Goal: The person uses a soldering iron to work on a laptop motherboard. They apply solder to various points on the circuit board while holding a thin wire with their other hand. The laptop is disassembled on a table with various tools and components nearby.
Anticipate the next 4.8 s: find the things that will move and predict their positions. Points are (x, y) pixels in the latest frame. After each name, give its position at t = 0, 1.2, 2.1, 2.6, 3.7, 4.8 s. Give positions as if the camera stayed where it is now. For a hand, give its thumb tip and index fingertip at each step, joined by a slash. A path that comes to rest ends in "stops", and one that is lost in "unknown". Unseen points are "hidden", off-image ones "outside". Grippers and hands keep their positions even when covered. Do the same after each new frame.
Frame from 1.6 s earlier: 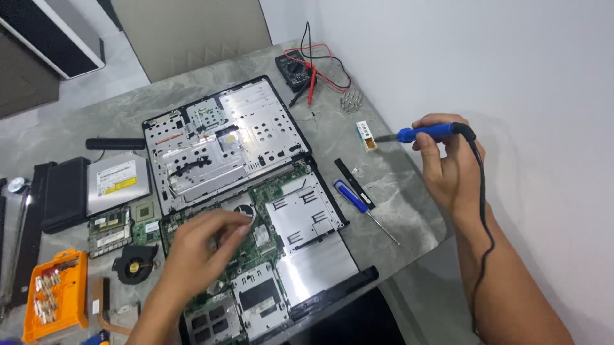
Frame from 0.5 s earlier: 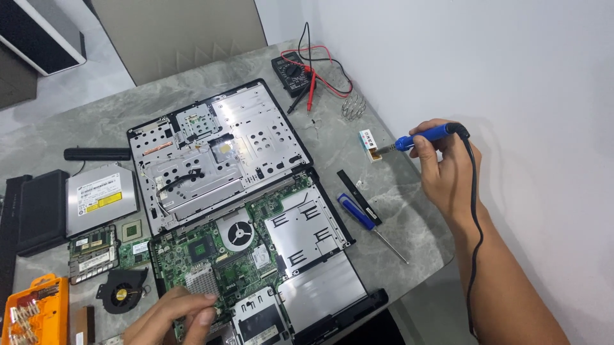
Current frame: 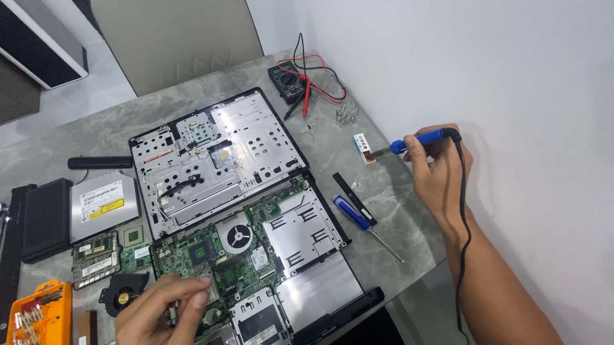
blue soldering iron: (407, 145) (420, 147) (412, 151) (411, 152) (416, 160) (456, 215)
left hand: (206, 287)/(209, 281) (210, 304)/(213, 287) (203, 301)/(207, 288) (205, 305)/(208, 288) (204, 306)/(209, 289) (276, 180)/(277, 176)
right hand: (410, 135)/(419, 139) (427, 137)/(433, 147) (418, 143)/(418, 153) (418, 145)/(424, 147) (426, 159)/(428, 153) (501, 228)/(476, 230)

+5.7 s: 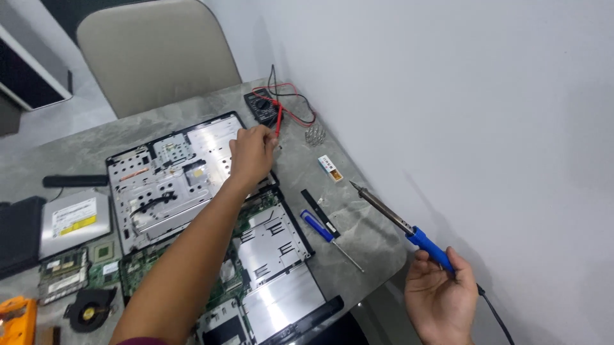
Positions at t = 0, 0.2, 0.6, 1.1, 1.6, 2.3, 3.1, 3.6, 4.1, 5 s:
blue soldering iron: (416, 236) (401, 245) (334, 258) (134, 295) (135, 275) (101, 287) (131, 284) (177, 292) (249, 246) (151, 336)
thin solder wire: (277, 144) (262, 163) (217, 220) outside hidden hidden hidden (83, 288) (14, 328) outside
left hand: (272, 139)/(275, 143) (256, 164)/(259, 169) (157, 245)/(165, 243) outside outside outside outside/(4, 308) (97, 283)/(96, 275) (32, 321)/(38, 310) outside/(99, 335)
right hand: (450, 249)/(444, 256) (437, 259)/(431, 271) (371, 275)/(373, 272) outside (123, 333)/(134, 330) (96, 334)/(108, 337) (128, 323)/(129, 324) (204, 315)/(207, 257) (261, 244)/(275, 235) (158, 328)/(177, 305)

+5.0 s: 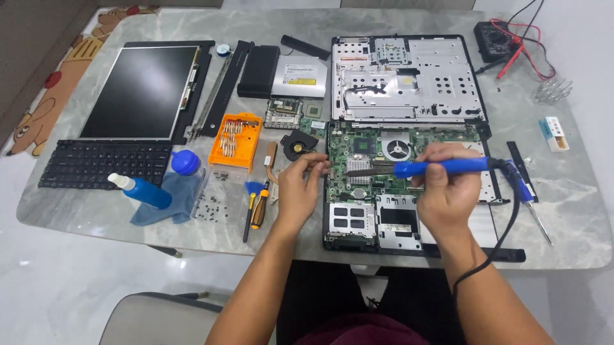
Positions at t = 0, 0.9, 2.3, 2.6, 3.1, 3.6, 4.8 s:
blue soldering iron: (411, 169) (401, 174) (396, 173) (391, 172) (397, 167) stops
right hand: (439, 161)/(435, 158) (427, 164)/(422, 164) (415, 162)/(413, 164) (406, 159)/(406, 161) (418, 150)/(413, 154) stops

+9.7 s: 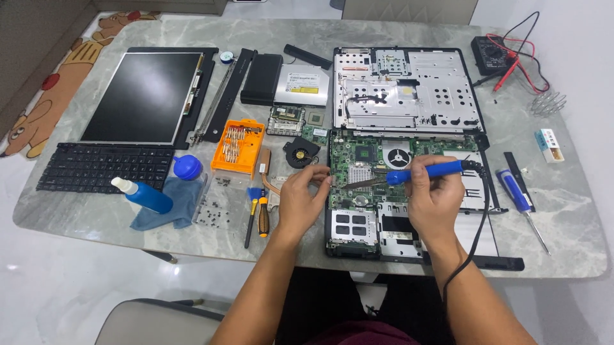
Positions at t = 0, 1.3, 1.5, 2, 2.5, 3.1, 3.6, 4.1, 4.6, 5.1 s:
right hand: (419, 160)/(415, 165) (420, 161)/(417, 165) (420, 161)/(418, 165) (419, 162)/(417, 166) (419, 161)/(417, 166) (406, 163)/(404, 166) stops

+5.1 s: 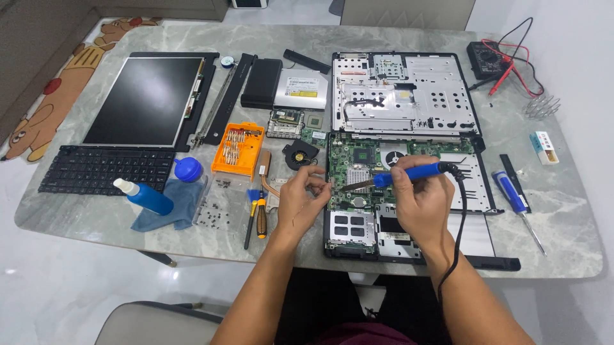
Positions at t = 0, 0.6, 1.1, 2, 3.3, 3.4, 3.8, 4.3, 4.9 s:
blue soldering iron: (387, 179) (386, 179) (385, 179) (384, 179) (381, 177) (380, 176) (380, 177) (380, 177) (468, 170)
right hand: (399, 165)/(401, 171) (398, 166)/(401, 170) (399, 164)/(402, 169) (395, 165)/(398, 170) (390, 160)/(394, 166) (391, 161)/(395, 166) (390, 162)/(395, 167) (389, 161)/(395, 166) (505, 156)/(493, 165)

